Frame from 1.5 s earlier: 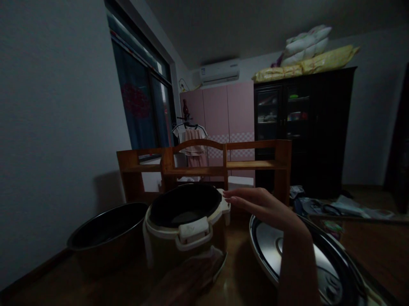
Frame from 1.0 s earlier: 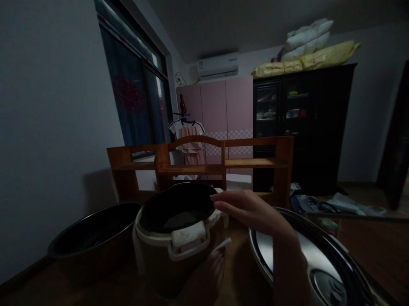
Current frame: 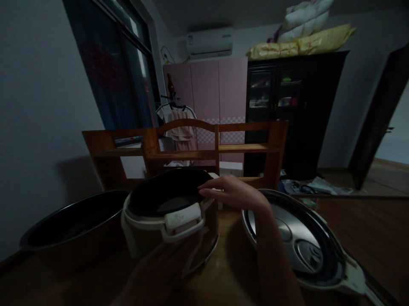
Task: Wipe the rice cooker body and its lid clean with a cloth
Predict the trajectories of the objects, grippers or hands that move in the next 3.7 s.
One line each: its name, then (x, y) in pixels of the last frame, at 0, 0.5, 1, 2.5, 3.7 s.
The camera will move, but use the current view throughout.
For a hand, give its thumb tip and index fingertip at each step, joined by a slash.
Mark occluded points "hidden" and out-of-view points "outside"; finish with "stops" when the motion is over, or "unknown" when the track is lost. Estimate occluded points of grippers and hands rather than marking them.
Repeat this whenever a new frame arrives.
rice cooker body with white handles: (173, 216) (169, 216) (170, 220) (165, 222) (166, 221)
white cloth: (194, 252) (203, 250) (186, 254) (131, 247) (137, 243)
left hand: (184, 264)/(199, 246) (188, 275)/(210, 257) (173, 262)/(193, 251) (135, 264)/(144, 245) (148, 257)/(141, 235)

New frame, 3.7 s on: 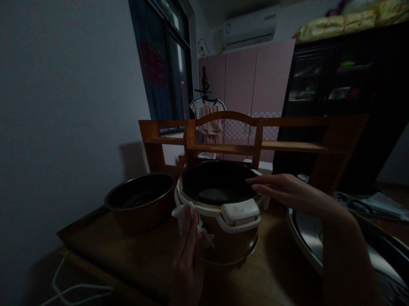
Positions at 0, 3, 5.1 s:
white cloth: (192, 224) (191, 205) (180, 258)
left hand: (200, 239)/(196, 218) (205, 230)/(207, 204) (170, 266)/(170, 245)
right hand: (256, 189)/(246, 182) (251, 189)/(249, 178) (251, 197)/(245, 186)

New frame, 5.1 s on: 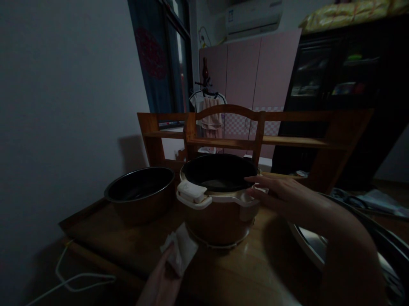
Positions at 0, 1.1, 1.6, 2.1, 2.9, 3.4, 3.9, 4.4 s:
white cloth: (180, 248) (177, 259) (165, 253) (151, 246) (192, 198) (187, 223) (186, 187) (193, 192)
left hand: (171, 255)/(171, 236) (180, 254)/(182, 249) unknown

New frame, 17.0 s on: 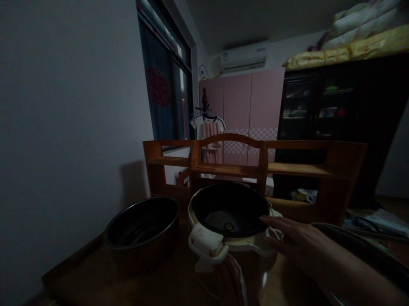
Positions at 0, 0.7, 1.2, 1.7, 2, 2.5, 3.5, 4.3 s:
rice cooker body with white handles: (231, 239) (235, 247) stops
white cloth: hidden hidden (234, 279) (243, 260) (243, 249) (244, 257) (237, 287) (249, 272)

